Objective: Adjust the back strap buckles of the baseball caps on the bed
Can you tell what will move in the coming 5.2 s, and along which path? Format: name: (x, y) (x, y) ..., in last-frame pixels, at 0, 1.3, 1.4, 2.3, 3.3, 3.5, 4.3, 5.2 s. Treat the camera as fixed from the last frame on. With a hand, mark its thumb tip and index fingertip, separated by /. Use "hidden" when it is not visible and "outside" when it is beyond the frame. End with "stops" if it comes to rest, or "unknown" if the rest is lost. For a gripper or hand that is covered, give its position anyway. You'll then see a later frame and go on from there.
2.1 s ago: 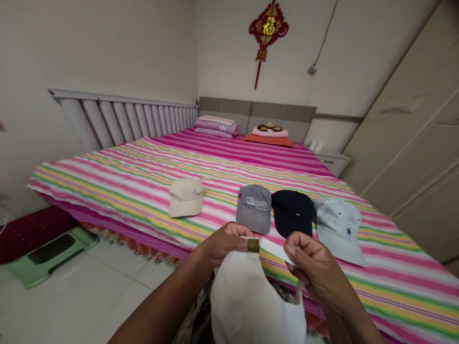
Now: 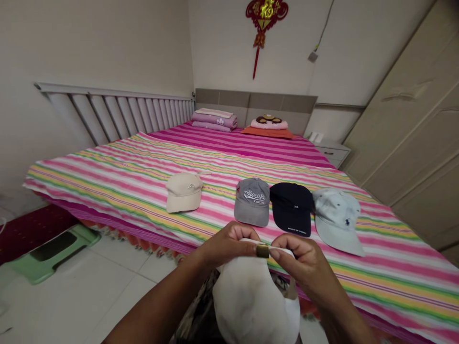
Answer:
white CK baseball cap: (255, 300) (255, 302) (256, 302) (256, 307) (253, 309) (254, 311) (253, 317) (252, 318)
left hand: (262, 247)/(256, 251) (259, 246)/(256, 249) (258, 245)/(256, 249) (261, 250)/(256, 242) (259, 260)/(257, 244) (257, 259)/(254, 244) (259, 263)/(256, 248) (260, 264)/(257, 250)
right hand: (269, 247)/(274, 257) (269, 249)/(276, 261) (270, 249)/(278, 262) (268, 251)/(270, 260) (264, 246)/(264, 255) (269, 243)/(269, 253) (264, 251)/(268, 259) (266, 254)/(269, 263)

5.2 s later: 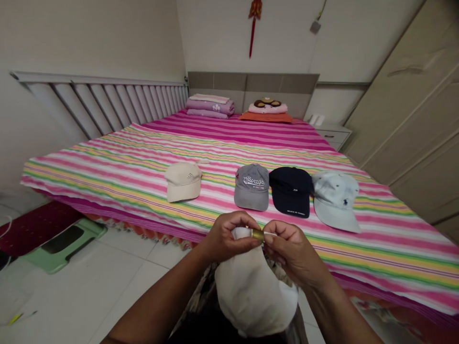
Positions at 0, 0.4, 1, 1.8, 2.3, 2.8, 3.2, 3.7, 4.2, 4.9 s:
left hand: (259, 243)/(256, 231) (256, 240)/(253, 230) (256, 240)/(251, 230) (255, 240)/(252, 230) (255, 240)/(253, 231) (254, 240)/(251, 229) (254, 243)/(255, 229) (253, 238)/(257, 226) (247, 231)/(250, 221) (259, 248)/(246, 249)
right hand: (265, 234)/(268, 242) (261, 233)/(264, 241) (261, 232)/(263, 241) (259, 233)/(264, 242) (261, 233)/(262, 241) (262, 230)/(259, 237) (262, 234)/(266, 241) (252, 249)/(256, 234) (258, 247)/(256, 239) (255, 254)/(253, 240)

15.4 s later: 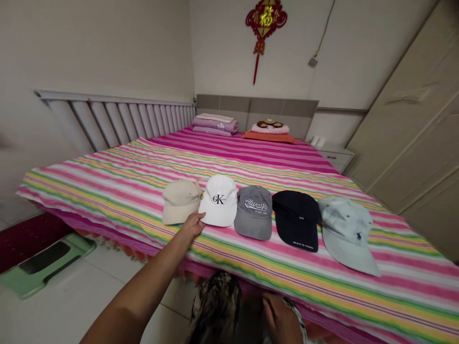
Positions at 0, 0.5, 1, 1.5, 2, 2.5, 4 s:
white CK baseball cap: (219, 200) (220, 200) (213, 209) stops
beige baseball cap: (180, 201) (180, 201) (180, 201) (176, 199) (199, 226) (245, 291) outside
left hand: (207, 214)/(207, 204) (207, 214)/(206, 209) (189, 228)/(188, 228) (171, 223)/(169, 222) (194, 273)/(194, 263) (197, 263)/(213, 271) (263, 311)/(263, 292)
right hand: (267, 300)/(260, 295) (268, 301)/(261, 299) (266, 303)/(261, 301) (265, 304)/(261, 302) (252, 285)/(229, 269) (278, 284)/(264, 253) (327, 318)/(309, 312)

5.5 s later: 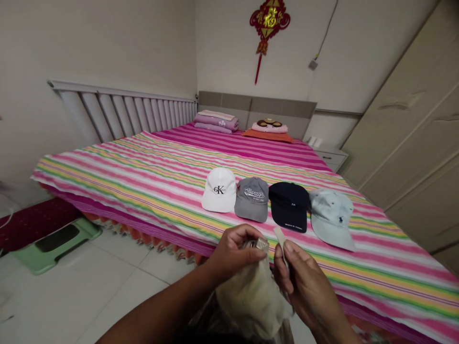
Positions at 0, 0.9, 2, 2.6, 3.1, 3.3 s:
beige baseball cap: (251, 296) (249, 305) (247, 306) (247, 308) (254, 305) (257, 304)
left hand: (267, 256)/(264, 242) (251, 240)/(253, 233) (255, 251)/(257, 242) (257, 250)/(258, 240) (258, 249)/(268, 249) (260, 249)/(263, 249)
right hand: (283, 241)/(275, 255) (266, 246)/(274, 265) (263, 251)/(268, 250) (262, 249)/(260, 259) (263, 263)/(265, 267) (271, 265)/(271, 269)

